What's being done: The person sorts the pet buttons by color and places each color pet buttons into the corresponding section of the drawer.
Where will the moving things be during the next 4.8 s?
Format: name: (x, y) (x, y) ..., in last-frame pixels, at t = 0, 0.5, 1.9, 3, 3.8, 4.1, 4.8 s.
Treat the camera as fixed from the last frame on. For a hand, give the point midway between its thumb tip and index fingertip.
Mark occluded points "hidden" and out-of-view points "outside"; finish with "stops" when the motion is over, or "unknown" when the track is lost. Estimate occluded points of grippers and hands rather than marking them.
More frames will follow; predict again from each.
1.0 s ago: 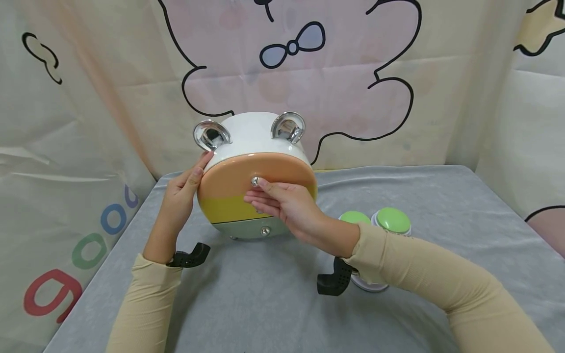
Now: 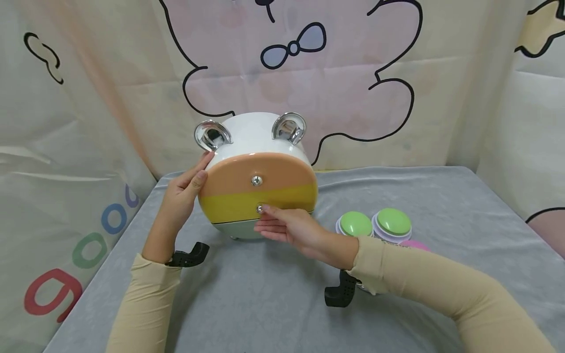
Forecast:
yellow drawer: (258, 204) (258, 204) (258, 221) (258, 234) (260, 240) stops
right hand: (264, 213) (261, 211) (265, 248) (261, 279) (266, 290) (267, 295) (331, 285)

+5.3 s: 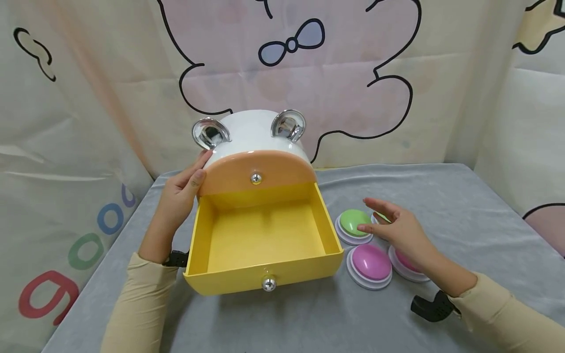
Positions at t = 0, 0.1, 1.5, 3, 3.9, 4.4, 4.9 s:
green pet button: (354, 226) (354, 226) (354, 185) (242, 228) (235, 251) stops
right hand: (365, 214) (366, 212) (359, 180) (241, 223) (233, 250) (233, 251) (247, 234)

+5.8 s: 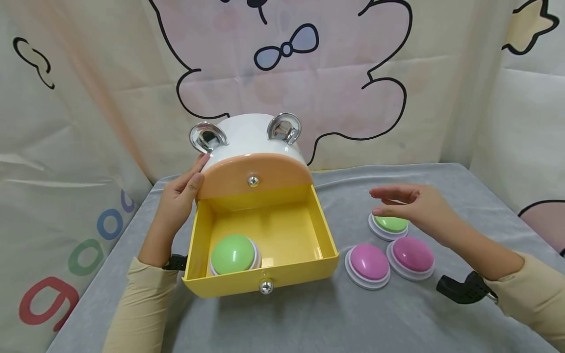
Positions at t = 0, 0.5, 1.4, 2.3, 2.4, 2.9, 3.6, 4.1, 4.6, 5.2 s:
green pet button: (389, 224) (389, 224) (387, 220) (379, 193) (376, 184) (334, 188) (291, 207) (279, 218) (276, 225) (277, 229)
right hand: (378, 203) (400, 208) (398, 216) (390, 191) (387, 182) (346, 182) (301, 201) (284, 214) (279, 221) (279, 228)

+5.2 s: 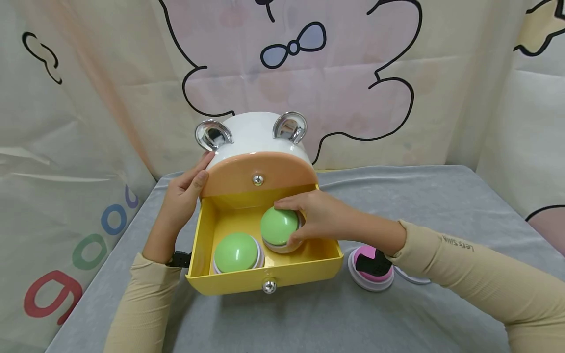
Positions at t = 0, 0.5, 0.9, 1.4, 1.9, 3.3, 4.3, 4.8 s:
yellow drawer: (263, 240) (263, 240) (263, 240) (263, 240) (264, 240) (261, 222) (259, 208) (260, 204)
right hand: (284, 228) (283, 222) (295, 291) (289, 309) (277, 299) (266, 249) (263, 220) (262, 212)

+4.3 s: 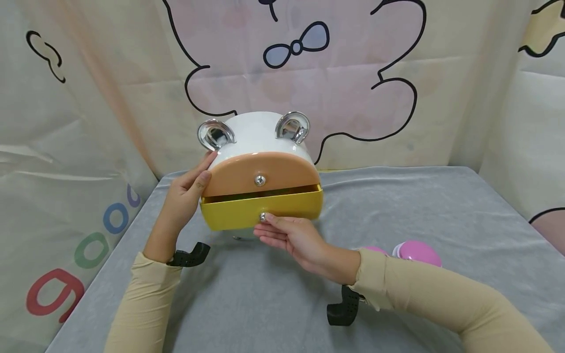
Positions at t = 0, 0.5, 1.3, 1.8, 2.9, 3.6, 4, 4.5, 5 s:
grey-green drawer: (249, 233) (249, 233) (249, 233) (264, 227) (268, 241) (271, 256) stops
left hand: (215, 161) (215, 161) (224, 172) unknown
right hand: (265, 220) (264, 213) (274, 240) (272, 235) (271, 265) (274, 297) (275, 302) (327, 321) (376, 262)

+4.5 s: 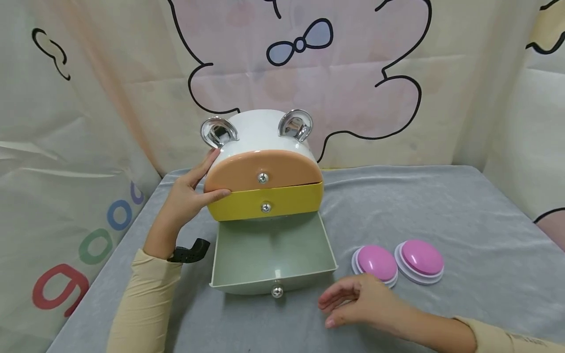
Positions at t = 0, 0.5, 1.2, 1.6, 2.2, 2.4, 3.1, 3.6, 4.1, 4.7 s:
pink pet button: (376, 264) (376, 264) (376, 265) (370, 244) (307, 237) (299, 242) (293, 252) (293, 254) (289, 259) (289, 259)
right hand: (328, 319) (378, 261) (379, 265) (374, 242) (309, 233) (299, 239) (293, 252) (293, 258) (307, 244) (419, 234)

